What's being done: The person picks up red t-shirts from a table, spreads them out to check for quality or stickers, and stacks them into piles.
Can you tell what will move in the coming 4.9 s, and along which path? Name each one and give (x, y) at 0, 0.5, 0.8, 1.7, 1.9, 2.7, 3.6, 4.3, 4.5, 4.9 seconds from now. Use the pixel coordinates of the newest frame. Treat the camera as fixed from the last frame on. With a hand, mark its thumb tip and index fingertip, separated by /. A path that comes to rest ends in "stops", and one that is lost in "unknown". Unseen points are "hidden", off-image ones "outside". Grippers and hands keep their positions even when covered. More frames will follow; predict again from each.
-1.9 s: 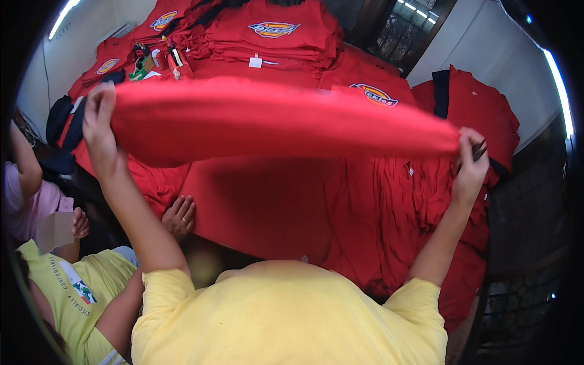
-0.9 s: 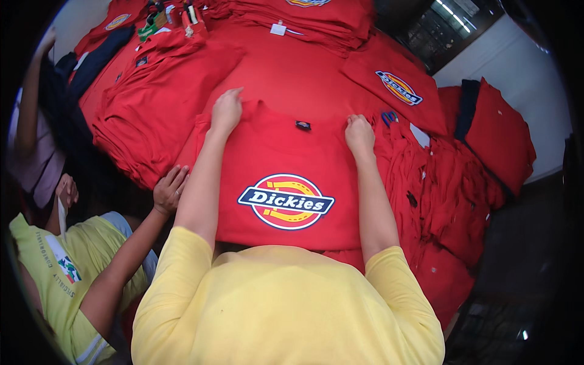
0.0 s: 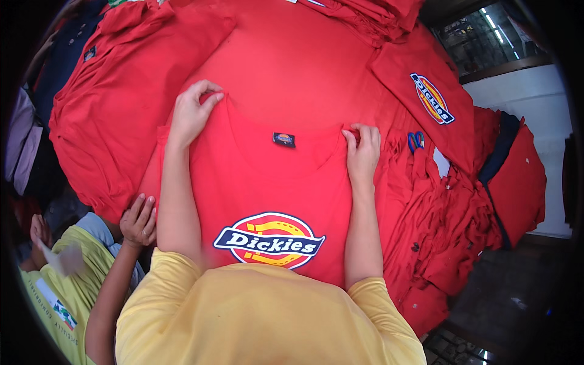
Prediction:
red Dickies sleeveless shirt: (272, 201) (277, 200) (279, 200) (269, 208) (271, 216) (272, 209) (278, 213) (276, 235) (271, 234) (276, 211)
left hand: (220, 96)/(216, 92) (285, 161)/(286, 133) (282, 157)/(279, 126) (197, 213)/(190, 194) (183, 238)/(175, 223) (180, 162)/(174, 146) (216, 114)/(237, 115) (269, 290)/(295, 249) (273, 288)/(295, 243) (207, 110)/(226, 93)
right hand: (349, 131)/(355, 129) (347, 119)/(354, 120) (346, 114)/(354, 113) (357, 217)/(361, 205) (380, 244)/(384, 238) (372, 173)/(372, 164) (376, 151)/(358, 137) (260, 304)/(269, 235) (261, 306)/(267, 235) (396, 150)/(389, 136)

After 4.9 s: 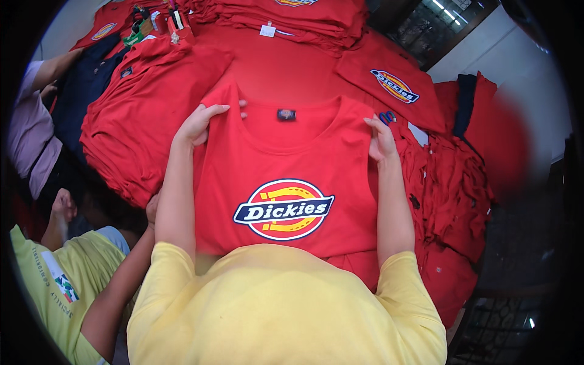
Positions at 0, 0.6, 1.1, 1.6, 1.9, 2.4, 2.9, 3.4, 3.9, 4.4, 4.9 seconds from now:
left hand: (229, 105)/(239, 97) (231, 101)/(222, 100) (230, 105)/(221, 101) (253, 133)/(240, 113) (263, 143)/(255, 120) (314, 187)/(310, 163) (305, 188)/(308, 163) (234, 123)/(230, 105) (291, 174)/(292, 149) (241, 159)/(231, 138) (192, 243)/(188, 242)
right hand: (367, 119)/(360, 112) (332, 114)/(338, 112) (325, 112)/(333, 107) (279, 200)/(286, 166) (314, 170)/(310, 158) (332, 119)/(333, 114) (328, 105)/(333, 103) (326, 121)/(331, 110) (306, 144)/(320, 123) (338, 144)/(348, 129) (377, 240)/(388, 236)

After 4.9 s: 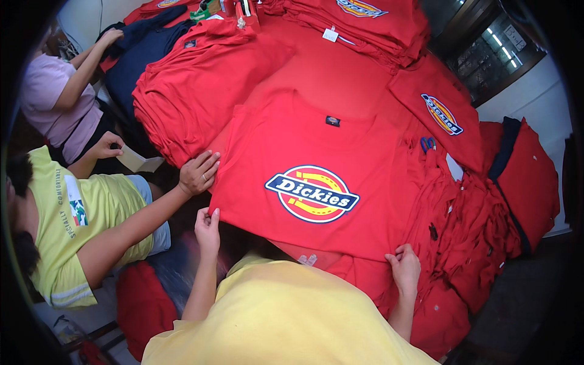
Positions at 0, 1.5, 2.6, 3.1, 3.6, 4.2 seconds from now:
red Dickies sleeveless shirt: (312, 178) (442, 111) stops
red Dickies sleeveless shirt: hidden (387, 227) (387, 227) (323, 223) (306, 248) (277, 253)
black thread snips: (433, 233) (433, 233) (416, 176) (375, 143) (373, 126) (373, 126)
left hand: (216, 210)/(213, 208) (402, 109)/(393, 99) (386, 243)/(377, 210) (235, 191)/(235, 180) (210, 220)/(206, 212) (115, 187)/(113, 170)
right hand: (388, 257)/(400, 256) (472, 173)/(473, 170) (408, 184)/(414, 175) (378, 149)/(376, 137) (282, 216)/(285, 198) (377, 295)/(386, 291)

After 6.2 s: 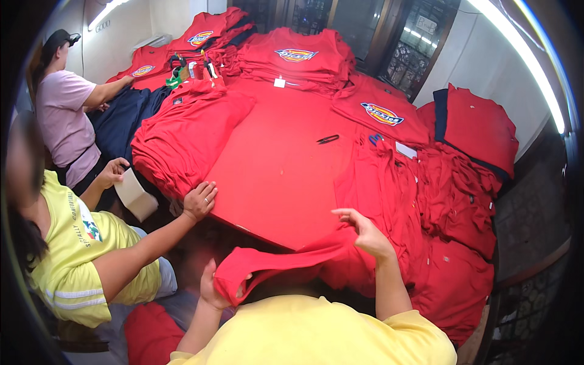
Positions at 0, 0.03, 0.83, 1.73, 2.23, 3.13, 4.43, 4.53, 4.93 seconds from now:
red Dickies sleeveless shirt: (297, 263) (288, 266) (274, 275) (280, 237) (282, 211) (282, 206) stops
left hand: (204, 264)/(228, 259) (202, 269)/(224, 261) (211, 291)/(224, 278) (190, 199)/(200, 182) (236, 153)/(228, 151) (250, 139)/(245, 139) (252, 141)/(247, 139) (254, 140)/(247, 139) (254, 140)/(242, 141)
right hand: (343, 248)/(335, 219) (347, 256)/(337, 223) (359, 271)/(335, 269) (429, 227)/(420, 214) (344, 164)/(331, 163) (326, 153)/(332, 153) stops

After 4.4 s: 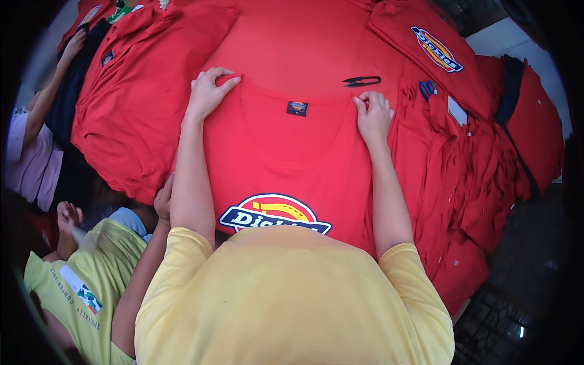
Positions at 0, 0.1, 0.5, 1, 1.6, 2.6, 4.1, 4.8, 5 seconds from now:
red Dickies sleeveless shirt: (287, 182) (288, 183) (289, 180) (287, 178) (285, 181) (288, 223) (331, 191) (298, 229) (298, 228)
left hand: (235, 79)/(227, 76) (237, 79)/(228, 75) (238, 76)/(220, 80) (217, 73)/(213, 67) (212, 90)/(202, 92) (305, 260)/(322, 223) (280, 243)/(277, 232) (263, 206)/(261, 181) (264, 206)/(262, 187)
right hand: (355, 99)/(363, 100) (355, 99)/(362, 100) (353, 98)/(363, 100) (356, 94)/(364, 98) (373, 125)/(376, 128) (337, 272)/(320, 201) (401, 47)/(393, 43) (280, 182)/(280, 187) (279, 188)/(281, 190)

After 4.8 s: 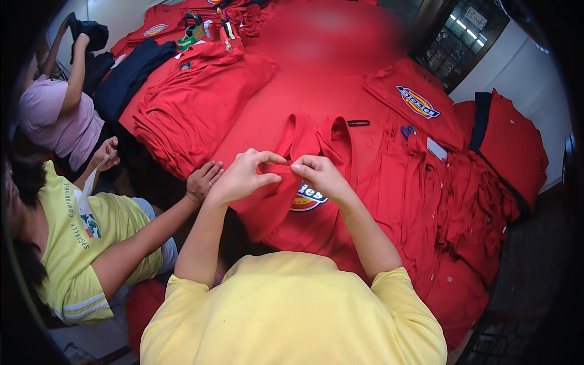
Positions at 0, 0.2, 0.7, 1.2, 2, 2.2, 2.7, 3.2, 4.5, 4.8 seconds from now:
red Dickies sleeveless shirt: (301, 201) (301, 202) (301, 198) (295, 208) (314, 197) (312, 177) (304, 116) (305, 117) (309, 133) (306, 132)
left hand: (279, 179)/(280, 164) (279, 180)/(279, 171) (270, 179)/(270, 163) (267, 187)/(262, 183) (223, 161)/(226, 142) (181, 122)/(182, 110) (256, 136)/(251, 111) (238, 170)/(236, 157) (277, 214)/(280, 192) (316, 209)/(317, 197)
right hand: (293, 164)/(292, 172) (292, 171)/(292, 176) (336, 177)/(341, 173) (327, 200)/(321, 195) (435, 176)/(429, 176) (467, 169)/(461, 160) (373, 129)/(367, 123) (365, 130)/(367, 123) (387, 209)/(395, 195) (320, 227)/(315, 225)

